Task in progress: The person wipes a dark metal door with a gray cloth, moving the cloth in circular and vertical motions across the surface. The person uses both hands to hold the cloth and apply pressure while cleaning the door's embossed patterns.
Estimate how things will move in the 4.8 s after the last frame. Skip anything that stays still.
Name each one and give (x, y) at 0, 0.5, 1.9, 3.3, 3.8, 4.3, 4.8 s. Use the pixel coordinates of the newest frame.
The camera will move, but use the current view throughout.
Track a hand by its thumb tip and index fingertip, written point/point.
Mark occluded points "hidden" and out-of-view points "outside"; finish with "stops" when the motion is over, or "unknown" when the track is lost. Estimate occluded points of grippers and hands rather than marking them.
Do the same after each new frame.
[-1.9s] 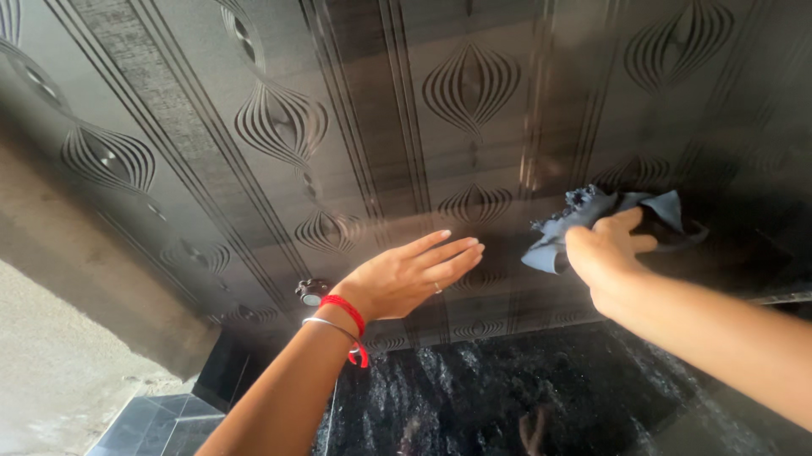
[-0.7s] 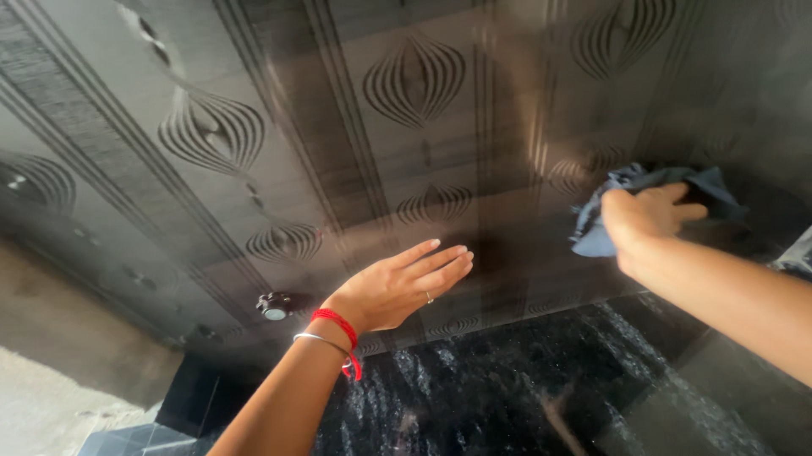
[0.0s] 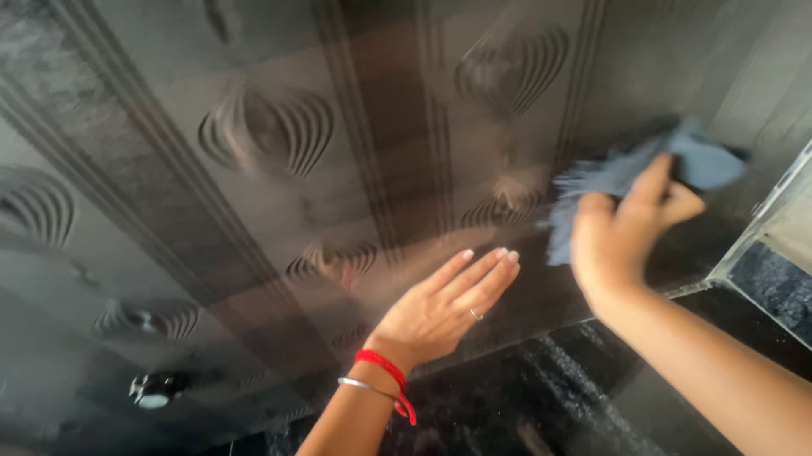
blue-gray cloth: (631, 184) (591, 268) (571, 316) (613, 275) (597, 294) (644, 283) (560, 339)
left hand: (478, 308)/(512, 264) (514, 275)/(548, 218) (492, 294)/(516, 245) (490, 293)/(514, 245) (488, 289)/(515, 248) (481, 307)/(501, 268) (439, 332)/(459, 299)
right hand: (603, 200)/(663, 161) (544, 284)/(598, 247) (581, 306)/(580, 296) (614, 262)/(664, 237) (607, 285)/(606, 279) (642, 273)/(644, 276) (561, 314)/(569, 330)

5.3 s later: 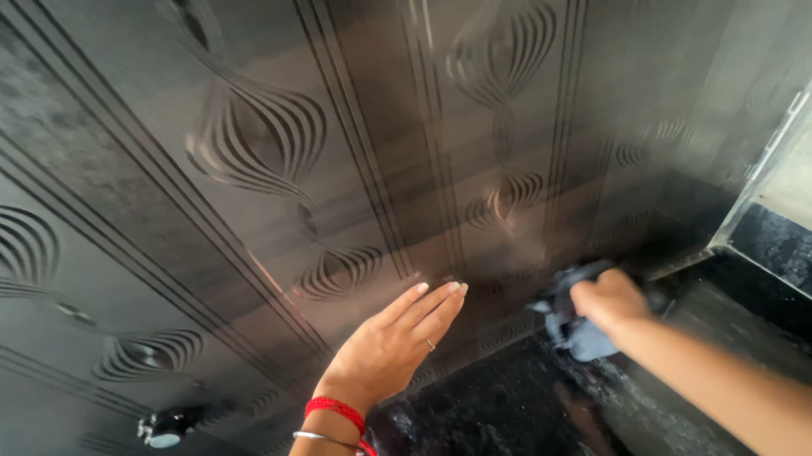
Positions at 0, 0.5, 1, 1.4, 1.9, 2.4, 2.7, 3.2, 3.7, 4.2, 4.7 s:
blue-gray cloth: (584, 314) (505, 329) (633, 254) (507, 340) (538, 334) (521, 342) (566, 319) (537, 326) (525, 330) (638, 271) (595, 298)
left hand: (427, 335)/(458, 290) (394, 337)/(422, 286) (397, 328)/(433, 282) (463, 321)/(497, 278) (486, 316)/(514, 275) (487, 309)/(514, 274) (489, 324)/(514, 287) (486, 311)/(514, 271) (489, 306)/(518, 267) (485, 321)/(506, 279) (460, 349)/(479, 309)
right hand: (580, 293)/(585, 301) (493, 333)/(531, 287) (605, 259)/(639, 232) (490, 323)/(503, 321) (522, 310)/(528, 315) (516, 323)/(513, 326) (564, 299)/(561, 305) (536, 306)/(533, 308) (498, 313)/(541, 300) (637, 240)/(635, 249) (590, 273)/(592, 285)

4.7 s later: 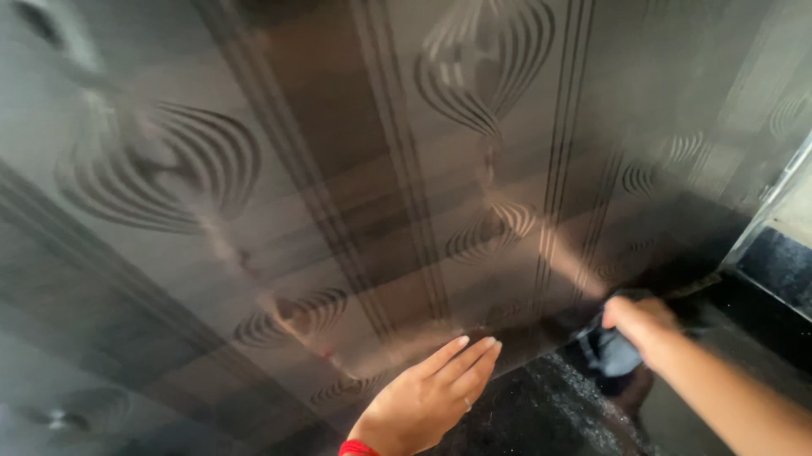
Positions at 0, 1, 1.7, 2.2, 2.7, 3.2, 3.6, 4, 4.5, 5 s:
blue-gray cloth: (615, 339) (529, 384) (569, 313) (542, 323) (612, 227) (549, 316) (477, 338) (601, 285) (497, 296) (597, 285)
left hand: (467, 401)/(488, 359) (503, 387)/(482, 370) (479, 361)/(482, 337) (573, 440)/(534, 351) (442, 425)/(434, 422) (476, 422)/(473, 406) (430, 425)/(456, 394) (397, 377)/(439, 337) (370, 355)/(404, 314) (373, 375)/(411, 339)
right hand: (609, 312)/(612, 324) (566, 333)/(550, 314) (601, 308)/(581, 282) (573, 273)/(559, 245) (570, 260)/(570, 211) (551, 302)/(537, 290) (512, 361)/(493, 360) (596, 277)/(577, 272) (478, 347)/(467, 349) (615, 327)/(572, 336)

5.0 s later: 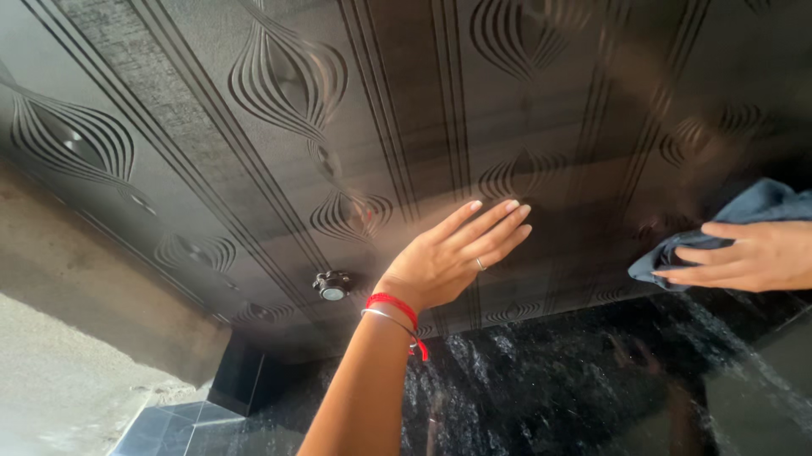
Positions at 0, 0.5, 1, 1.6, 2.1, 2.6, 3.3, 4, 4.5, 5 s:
blue-gray cloth: (723, 231) (570, 251) (683, 232) (560, 273) (622, 262) (557, 273) (631, 261) (713, 248) (604, 270) (626, 277)
left hand: (478, 251)/(527, 220) (481, 252)/(525, 223) (479, 272)/(524, 246) (480, 272)/(525, 243) (476, 270)/(519, 236) (480, 262)/(517, 232) (474, 270)/(512, 241) (463, 272)/(505, 241) (473, 275)/(511, 244) (477, 274)/(515, 243)
right hand: (732, 277)/(674, 278) (542, 295)/(508, 289) (652, 274)/(614, 261) (541, 323)/(520, 298) (578, 306)/(561, 296) (529, 320)/(505, 311) (584, 306)/(555, 296) (671, 295)/(635, 286) (553, 310)/(521, 304) (595, 314)/(577, 303)

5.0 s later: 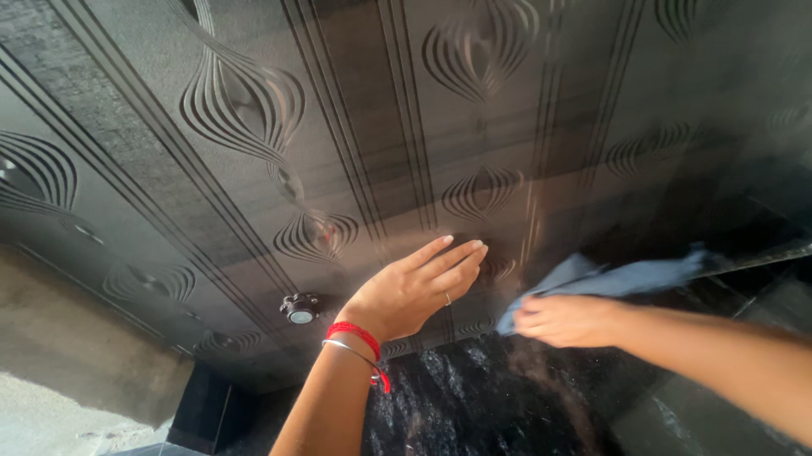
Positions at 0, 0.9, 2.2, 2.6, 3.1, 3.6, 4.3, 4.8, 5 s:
blue-gray cloth: (590, 285) (556, 260) (604, 194) (400, 274) (426, 231) (409, 297) (438, 305) (460, 282) (434, 307)
left hand: (444, 292)/(478, 260) (437, 281)/(488, 235) (342, 257)/(373, 188) (252, 267)/(200, 196) (161, 262)/(57, 214) (185, 264)/(64, 288) (241, 241)/(122, 279) (239, 249)/(122, 286) (249, 252)/(125, 282)
right hand: (564, 323)/(546, 313) (542, 276)/(493, 288) (608, 217)/(546, 242) (406, 306)/(343, 329) (414, 269)/(343, 275) (407, 340)/(345, 341) (429, 345)/(374, 347) (447, 306)/(392, 325) (409, 346)/(371, 349)

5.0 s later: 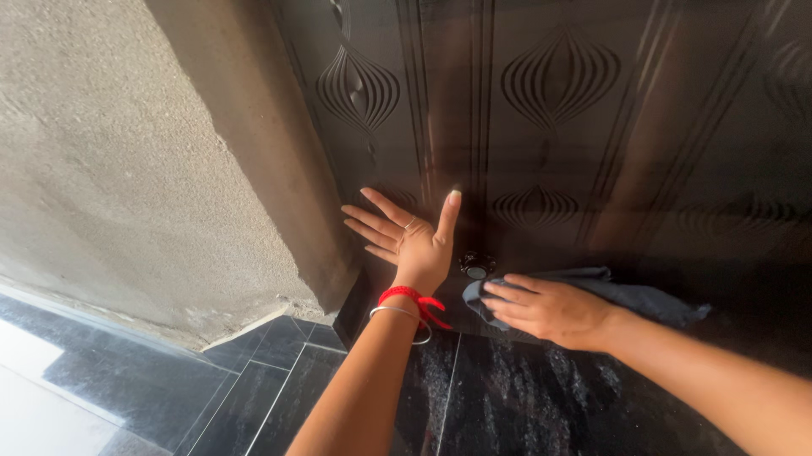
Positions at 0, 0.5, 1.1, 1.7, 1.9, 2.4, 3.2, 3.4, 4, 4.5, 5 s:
blue-gray cloth: (571, 295) (618, 305) (562, 309) (669, 289) (590, 242) (684, 280) (647, 255) (574, 214) (643, 280) (484, 218) (454, 192)
left hand: (456, 198)/(360, 192) (454, 201)/(362, 191) (454, 206)/(366, 190) (453, 208)/(363, 191) (456, 207)/(365, 190) (458, 207)/(368, 189) (455, 214)/(364, 196) (454, 210)/(364, 192) (450, 210)/(362, 189) (414, 219)/(379, 160) (459, 236)/(420, 203)
right hand: (535, 320)/(500, 311) (579, 333)/(547, 330) (539, 332)/(516, 328) (647, 303)/(593, 312) (583, 264)/(529, 259) (640, 292)/(584, 304) (621, 270)/(570, 280) (564, 241)/(510, 238) (615, 295)/(551, 305) (481, 244)/(437, 233) (455, 215)/(434, 186)

